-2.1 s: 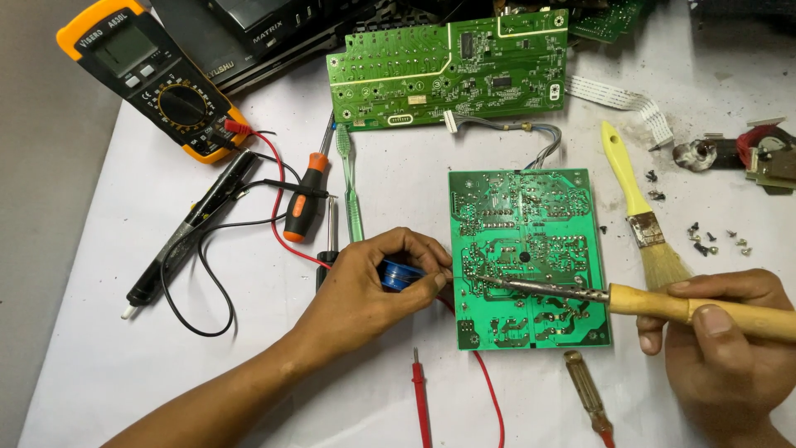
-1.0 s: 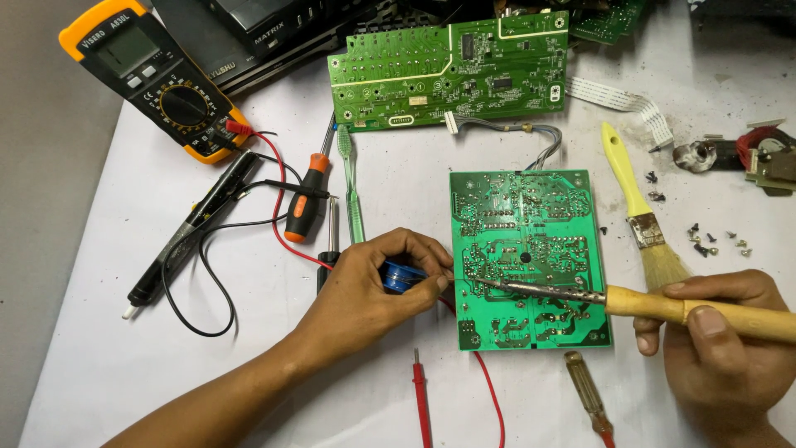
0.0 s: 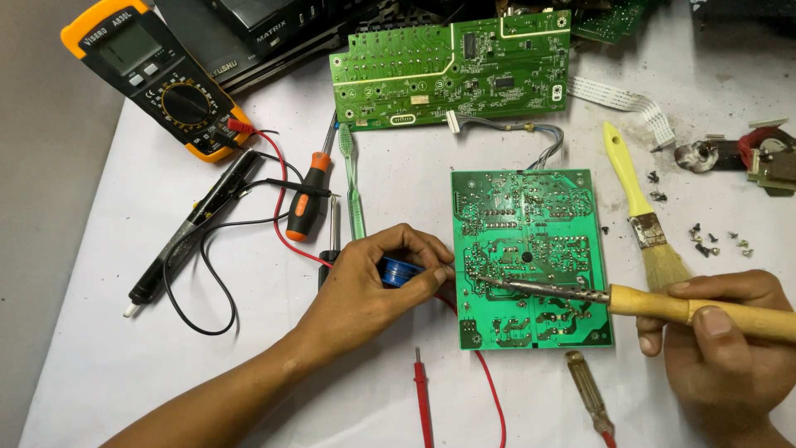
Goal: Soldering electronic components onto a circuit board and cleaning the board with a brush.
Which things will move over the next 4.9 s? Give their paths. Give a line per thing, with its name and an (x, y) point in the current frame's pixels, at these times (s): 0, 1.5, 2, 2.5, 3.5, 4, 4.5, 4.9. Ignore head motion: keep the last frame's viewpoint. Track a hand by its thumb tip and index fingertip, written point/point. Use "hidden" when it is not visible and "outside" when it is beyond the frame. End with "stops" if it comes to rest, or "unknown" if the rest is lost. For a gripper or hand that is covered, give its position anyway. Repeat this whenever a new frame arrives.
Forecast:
wooden-handled soldering iron: (623, 300) (619, 301) (627, 298) outside outside outside (793, 234) (748, 246)
blue solder wire spool: (399, 271) (398, 271) (399, 270) (394, 271) (398, 270) (392, 266) (375, 253) (386, 264)
left hand: (448, 275)/(433, 277) (447, 277)/(433, 276) (446, 275)/(434, 275) (438, 273)/(428, 275) (441, 271)/(432, 273) (436, 265)/(424, 266) (401, 238)/(393, 235) (420, 270)/(416, 264)
right hand: (705, 312)/(687, 300) (702, 315)/(682, 300) (709, 310)/(692, 302) outside outside unknown

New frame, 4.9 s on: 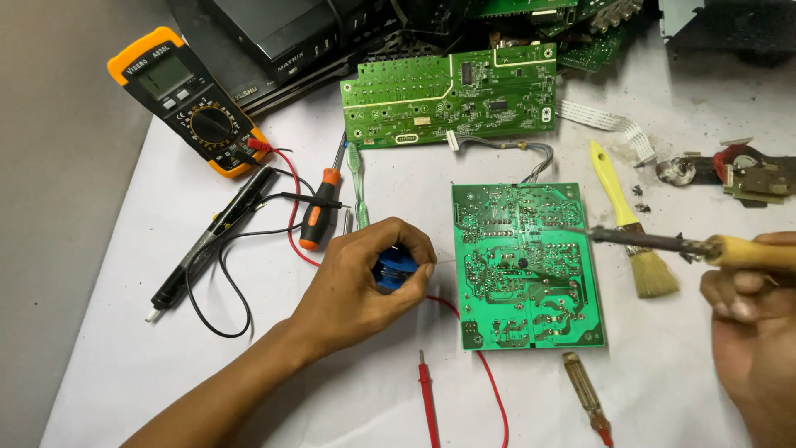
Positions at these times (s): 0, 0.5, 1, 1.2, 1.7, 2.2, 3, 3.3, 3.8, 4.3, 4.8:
wooden-handled soldering iron: (724, 251) (682, 275) (626, 300) (621, 302) (618, 303) (619, 302) (619, 301) (635, 300) (628, 303) (617, 306) (616, 306)
blue solder wire spool: (394, 268) (403, 283) (404, 279) (403, 280) (403, 279) stops
left hand: (425, 273)/(421, 266) (444, 287)/(432, 288) (445, 289)/(437, 286) (443, 288)/(435, 287) (442, 287)/(434, 286) (440, 286)/(434, 285) (441, 286)/(433, 285) (441, 286)/(432, 285) (443, 279)/(430, 281) stops
right hand: (736, 302)/(765, 251) (750, 269)/(727, 271) (700, 294)/(679, 303) (693, 295)/(676, 303) (690, 296)/(669, 303) (690, 296)/(669, 303) (689, 295)/(670, 302) (710, 295)/(686, 302) (705, 301)/(682, 308) (687, 304)/(666, 308) (687, 303)/(668, 307)

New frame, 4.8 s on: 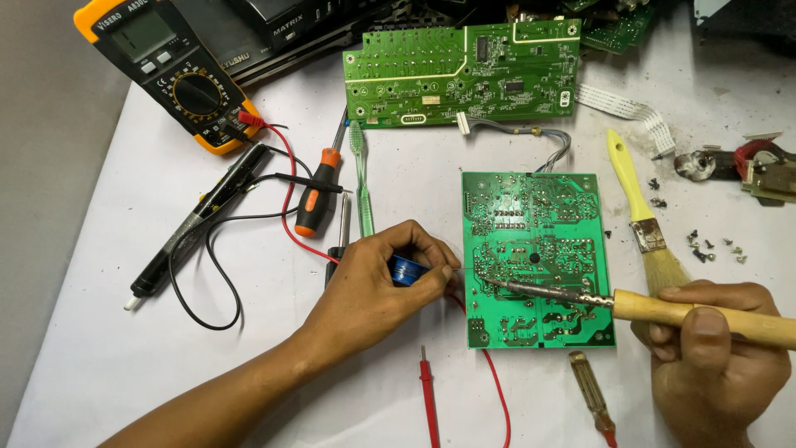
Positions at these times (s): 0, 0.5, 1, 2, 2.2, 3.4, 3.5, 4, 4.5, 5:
wooden-handled soldering iron: (627, 305) (627, 306) (640, 302) (674, 285) (676, 284) (676, 261) (675, 252) (682, 248) (678, 251) (677, 255)
blue solder wire spool: (407, 270) (406, 270) (407, 270) (391, 239) (395, 246) (413, 266) stops
green toothbrush: (363, 188) (363, 188) (363, 188) (363, 188) (363, 188) (373, 154) (434, 206) (430, 199) (459, 222) (465, 226)
left hand: (453, 271)/(438, 275) (449, 274)/(438, 275) (450, 270)/(439, 274) (397, 236)/(396, 224) (437, 252)/(426, 215) (370, 190)/(361, 160) (419, 240)/(418, 208) (418, 227)/(417, 206) (443, 249)/(448, 219) (445, 260)/(450, 229)
right hand: (705, 306)/(681, 308) (705, 306)/(684, 308) (726, 307)/(694, 308) (772, 285)/(717, 294) (775, 282)/(721, 292) (762, 268)/(723, 267) (752, 261)/(724, 259) (755, 250)/(724, 257) (752, 250)/(708, 263) (753, 262)/(730, 279)

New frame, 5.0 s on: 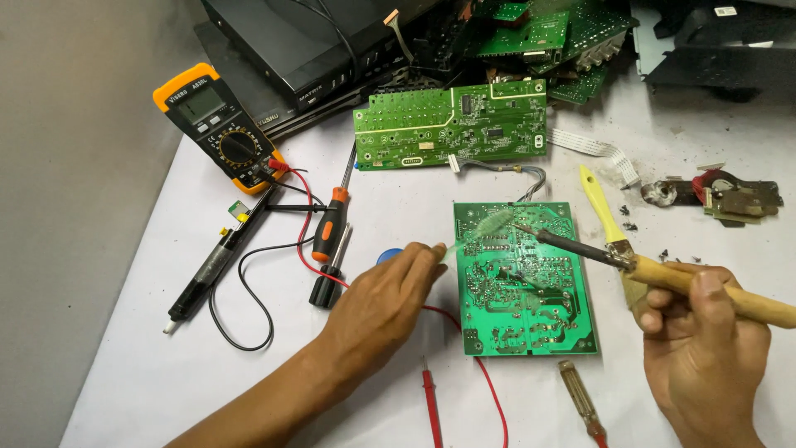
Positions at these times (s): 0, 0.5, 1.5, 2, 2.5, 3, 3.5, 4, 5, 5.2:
wooden-handled soldering iron: (644, 270) (623, 278) (632, 278) (633, 277) (614, 276) (613, 274) (626, 270) (630, 266) (606, 284) (604, 279)
green toothbrush: (455, 248) (439, 243) (456, 255) (434, 238) (420, 229) (437, 241) (429, 234) (449, 246) (442, 247) (420, 230)
left hand: (440, 277)/(443, 251) (427, 269)/(423, 248) (441, 280)/(443, 254) (421, 263)/(420, 243) (409, 251)/(408, 239) (425, 267)/(423, 248) (421, 257)/(418, 242) (434, 271)/(437, 246) (429, 272)/(427, 250) (407, 251)/(408, 237)
right hand: (706, 272)/(692, 289) (670, 307)/(657, 279) (692, 301)/(666, 279) (690, 307)/(669, 278) (659, 302)/(644, 280) (646, 305)/(642, 278) (677, 298)/(655, 268) (684, 285)/(660, 262) (635, 323)/(640, 300) (633, 314)/(636, 292)

